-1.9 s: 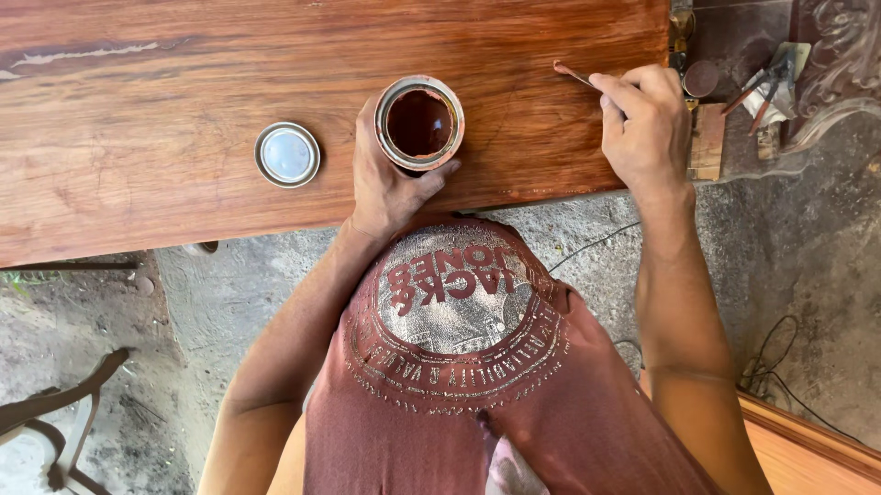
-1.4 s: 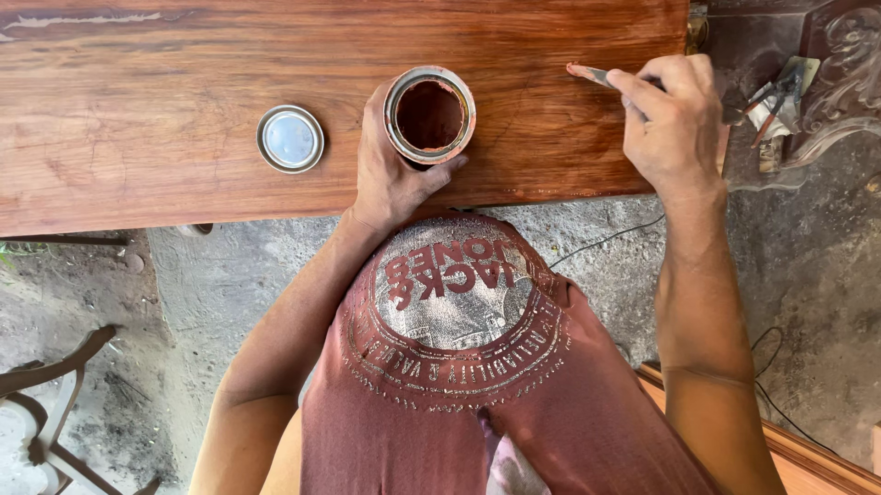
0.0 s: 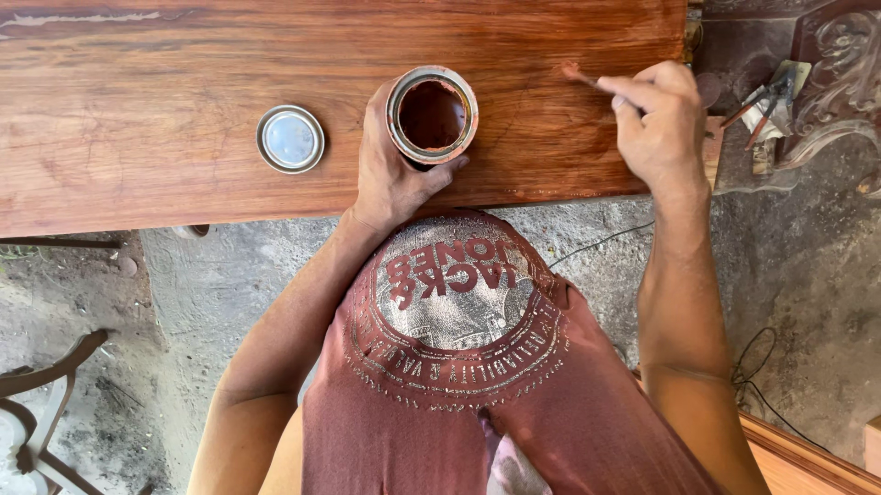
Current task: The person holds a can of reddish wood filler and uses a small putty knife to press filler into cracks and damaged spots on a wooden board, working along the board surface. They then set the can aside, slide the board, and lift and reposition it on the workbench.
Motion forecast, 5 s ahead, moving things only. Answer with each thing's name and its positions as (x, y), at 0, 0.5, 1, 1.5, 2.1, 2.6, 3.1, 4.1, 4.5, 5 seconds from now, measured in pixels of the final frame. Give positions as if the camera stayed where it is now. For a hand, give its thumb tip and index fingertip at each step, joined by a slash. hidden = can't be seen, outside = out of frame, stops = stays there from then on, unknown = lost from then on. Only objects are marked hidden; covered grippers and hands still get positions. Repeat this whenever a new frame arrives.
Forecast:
yellow-labelled can of reddish wood filler: (432, 117) (431, 116) (433, 116) (431, 114) (432, 115) (421, 119) (421, 125) (428, 115) (414, 118) (401, 112)
small metal putty knife: (596, 83) (601, 90) (599, 84) (580, 84) (589, 81) (570, 88) (544, 107) (610, 103) (565, 126) (580, 103)
left hand: (460, 161)/(410, 80) (460, 162)/(407, 81) (462, 161)/(408, 82) (460, 159)/(409, 78) (461, 160)/(409, 78) (448, 165)/(397, 83) (448, 169)/(398, 91) (456, 163)/(400, 77) (448, 164)/(386, 79) (439, 157)/(374, 77)
right hand: (618, 102)/(607, 91) (627, 104)/(615, 95) (615, 106)/(607, 89) (596, 100)/(592, 80) (599, 98)/(595, 81) (587, 105)/(580, 88) (553, 120)/(546, 105) (613, 126)/(612, 107) (579, 140)/(578, 121) (597, 120)/(586, 99)

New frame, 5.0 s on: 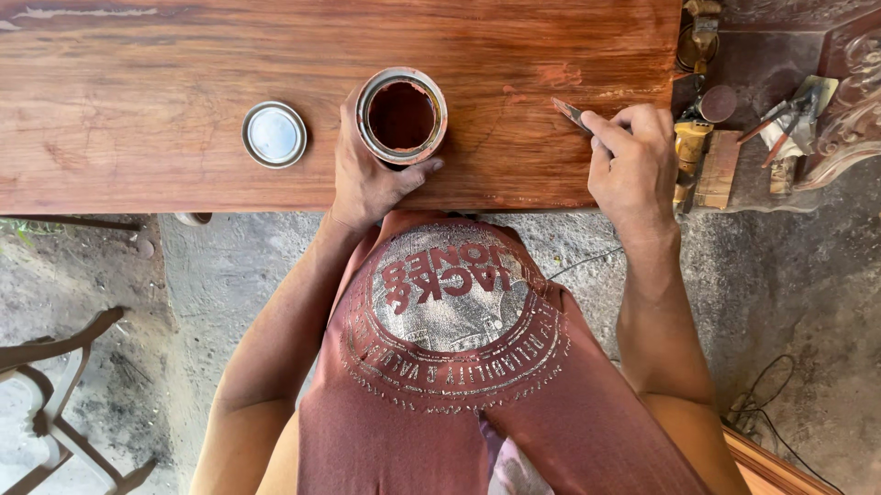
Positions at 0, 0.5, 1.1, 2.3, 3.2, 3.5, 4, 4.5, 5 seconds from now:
yellow-labelled can of reddish wood filler: (402, 118) (388, 113) (355, 116) (200, 173) outside outside outside outside outside
small metal putty knife: (580, 120) (521, 150) (642, 81) (526, 55) (62, 88) (29, 58) (11, 60) (16, 63) (32, 71)
left hand: (437, 164)/(378, 84) (432, 158)/(363, 81) (401, 159)/(336, 91) (251, 191)/(149, 148) (32, 185)/outside (52, 193)/outside (47, 199)/outside (42, 197)/outside (42, 191)/outside
right hand: (596, 138)/(586, 116) (539, 164)/(531, 149) (655, 111)/(649, 88) (550, 105)/(537, 79) (78, 85)/(58, 75) (44, 63)/(26, 57) (32, 60)/(11, 57) (42, 65)/(14, 63) (44, 66)/(24, 63)

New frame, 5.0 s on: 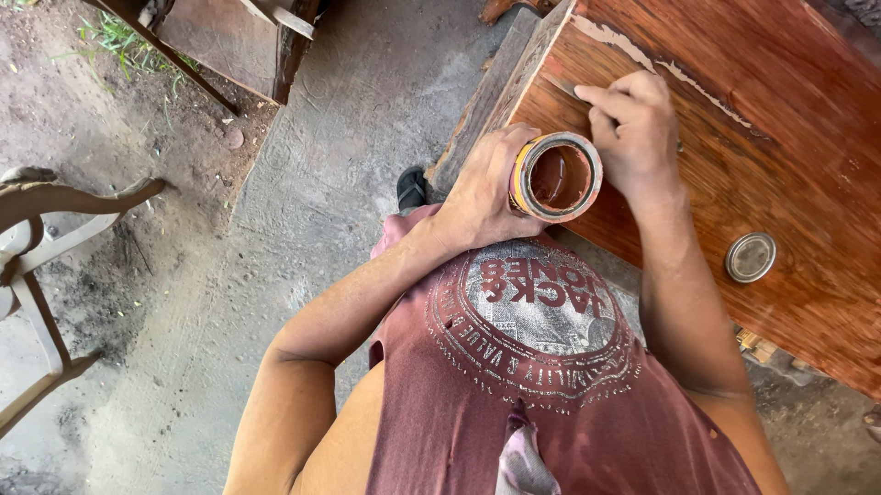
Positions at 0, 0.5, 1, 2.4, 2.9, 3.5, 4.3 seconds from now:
yellow-labelled can of reddish wood filler: (555, 177) (554, 176) (556, 177) (546, 178) (545, 179) (561, 186) (555, 158)
small metal putty knife: (574, 92) (580, 78) (576, 82) (570, 80) (668, 113) (651, 201) (627, 52)
left hand: (546, 215)/(536, 133) (549, 215)/(535, 130) (546, 212)/(538, 131) (542, 214)/(530, 131) (534, 219)/(529, 125) (544, 225)/(568, 131) (553, 197)/(541, 110)
right hand: (593, 99)/(581, 86) (601, 96)/(588, 79) (597, 97)/(584, 79) (589, 101)/(582, 83) (679, 141)/(675, 112) (599, 198)/(607, 175) (650, 88)/(639, 65)

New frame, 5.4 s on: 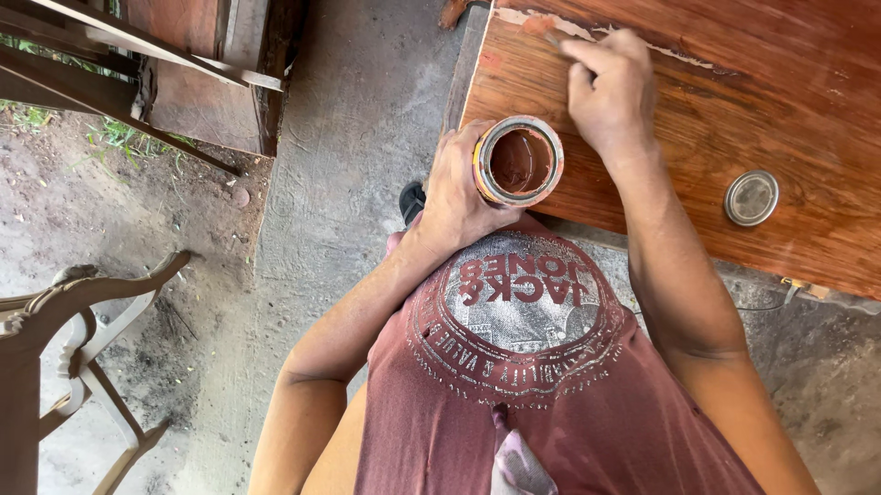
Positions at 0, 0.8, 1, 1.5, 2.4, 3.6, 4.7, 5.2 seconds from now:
yellow-labelled can of reddish wood filler: (518, 162) (522, 164) (520, 167) (515, 167) (504, 171) (543, 163) stops
small metal putty knife: (560, 43) (587, 64) (588, 58) (603, 60) (607, 70) (717, 108) (652, 120) (676, 128)
left hand: (521, 201)/(491, 125) (530, 200)/(497, 125) (525, 205)/(495, 130) (517, 208)/(491, 134) (516, 209)/(480, 134) (547, 204)/(523, 115) (541, 207)/(523, 123) (549, 207)/(528, 125)
right hand: (580, 63)/(570, 44) (604, 74)/(595, 59) (609, 87)/(600, 70) (614, 88)/(604, 71) (623, 92)/(616, 73) (705, 132)/(714, 107) (661, 145)/(665, 127) (669, 153)/(678, 134)

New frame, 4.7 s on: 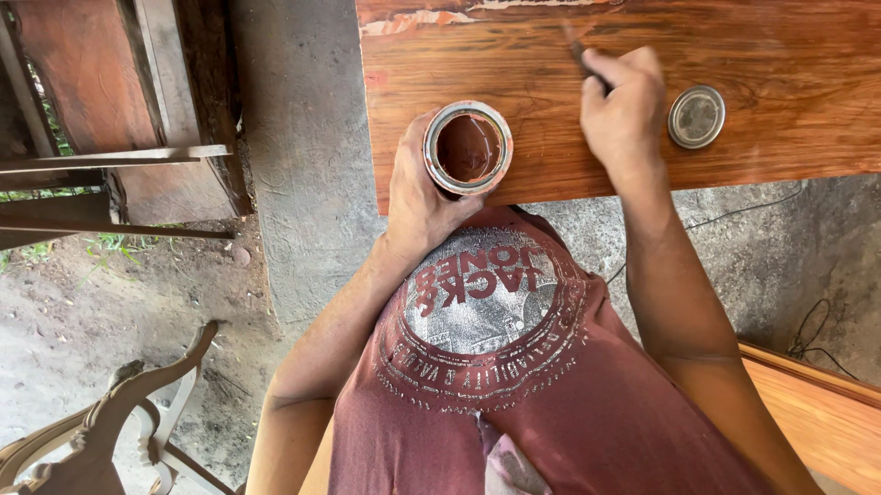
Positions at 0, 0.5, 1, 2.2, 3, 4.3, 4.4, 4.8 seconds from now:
yellow-labelled can of reddish wood filler: (468, 150) (469, 149) (468, 150) (509, 132) (557, 113) (602, 93) stops
small metal putty knife: (580, 52) (607, 52) (562, 54) (821, 89) (875, 40) (698, 48) (702, 53) (641, 15)
round metal can lid: (697, 117) (697, 117) (697, 117) (697, 117) (669, 115) (610, 90) stops
left hand: (488, 185)/(436, 112) (495, 183)/(441, 113) (490, 185)/(440, 113) (551, 157)/(484, 117) (708, 121)/(705, 68) (664, 79)/(646, 40) stops
right hand: (597, 75)/(595, 56) (609, 80)/(611, 58) (563, 80)/(560, 59) (819, 123)/(825, 102) (879, 83)/outside (718, 63)/(713, 43) (716, 64)/(708, 49) (653, 35)/(644, 22)

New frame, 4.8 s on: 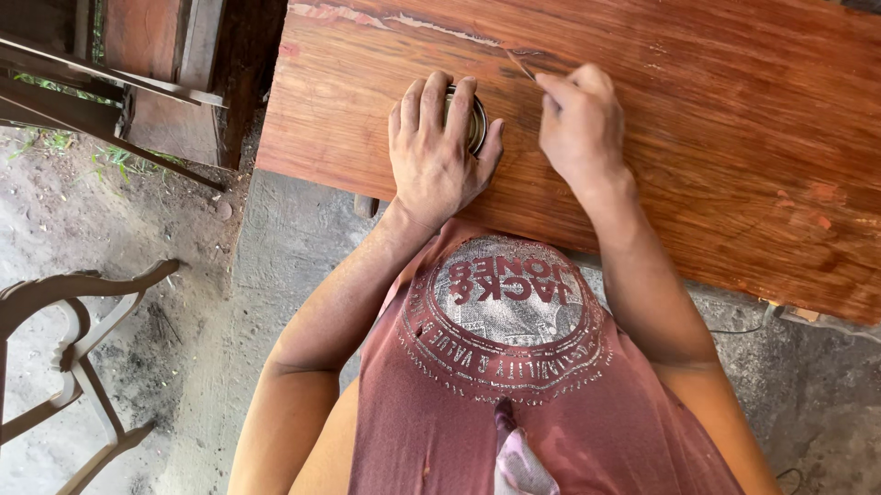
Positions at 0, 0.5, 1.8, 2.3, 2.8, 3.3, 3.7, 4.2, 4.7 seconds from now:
yellow-labelled can of reddish wood filler: (457, 121) (459, 117) (466, 117) (435, 131) (428, 134) (511, 162) (533, 166) (568, 171) (573, 173)
small metal putty knife: (533, 77) (517, 93) (619, 108) (694, 181) (721, 180) (669, 183) (816, 248) (804, 215) (778, 218)
round metal can lid: (457, 118) (458, 114) (464, 114) (435, 126) (429, 129) (518, 158) (541, 160) (580, 167) (585, 169)
left hand: (497, 123)/(468, 77) (502, 120)/(471, 74) (507, 121)/(475, 70) (473, 139)/(452, 81) (467, 140)/(456, 87) (553, 177)/(565, 127) (577, 177)/(589, 127) (612, 185)/(635, 137) (617, 186)/(640, 138)
right hand: (542, 99)/(535, 85) (532, 108)/(524, 92) (633, 132)/(630, 120) (693, 207)/(695, 189) (714, 198)/(716, 190) (663, 199)/(665, 188) (801, 270)/(812, 255) (793, 240)/(811, 229) (778, 250)/(787, 234)

